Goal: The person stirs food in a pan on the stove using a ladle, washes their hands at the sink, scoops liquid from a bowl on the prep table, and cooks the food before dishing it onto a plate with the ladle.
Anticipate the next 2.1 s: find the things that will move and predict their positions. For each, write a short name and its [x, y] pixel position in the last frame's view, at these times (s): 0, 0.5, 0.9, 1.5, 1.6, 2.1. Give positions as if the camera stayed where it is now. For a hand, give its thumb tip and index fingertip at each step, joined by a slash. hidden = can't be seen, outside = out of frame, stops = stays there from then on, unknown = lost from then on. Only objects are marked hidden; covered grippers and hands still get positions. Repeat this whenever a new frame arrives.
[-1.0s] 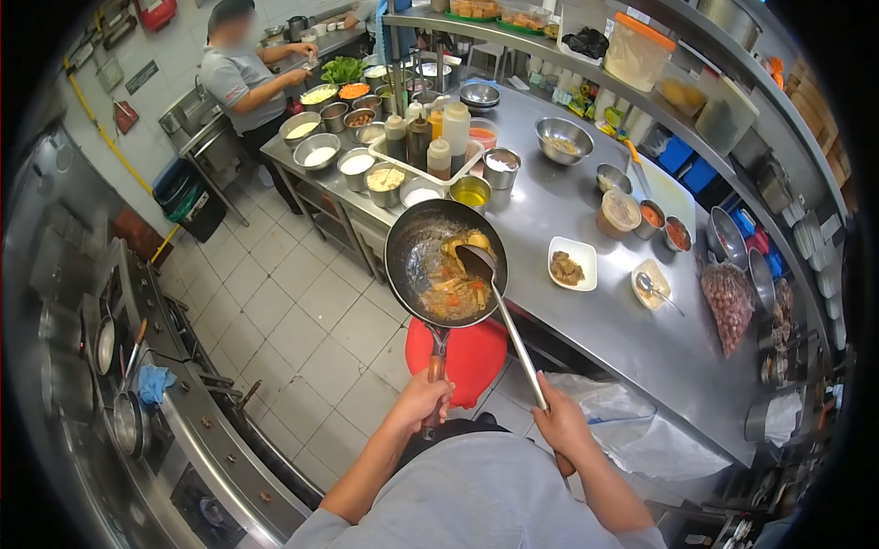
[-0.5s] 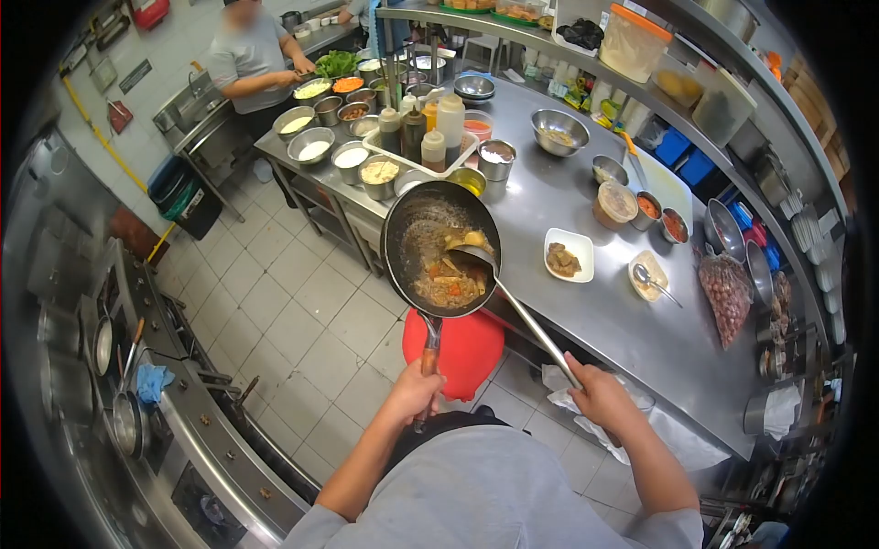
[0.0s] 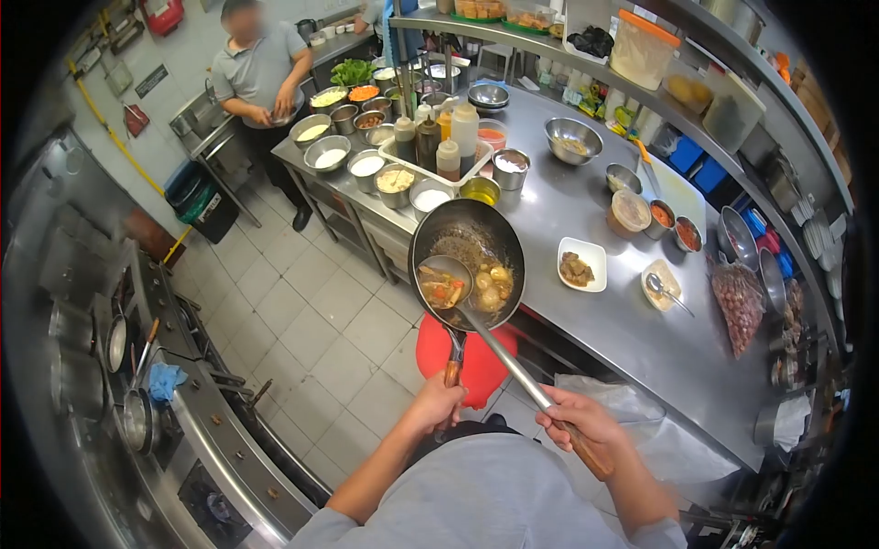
black wok with wooden handle: [466, 269] [475, 277] [480, 280] [485, 280] stops
long metal ladle with wooden handle: [500, 351] [550, 327] [632, 315] [627, 309] [627, 306] [607, 319]
right hand: [548, 410]/[533, 385] [591, 394]/[577, 361] [643, 364]/[640, 340] [626, 373]/[640, 342] [626, 372]/[640, 340] [615, 395]/[619, 362]

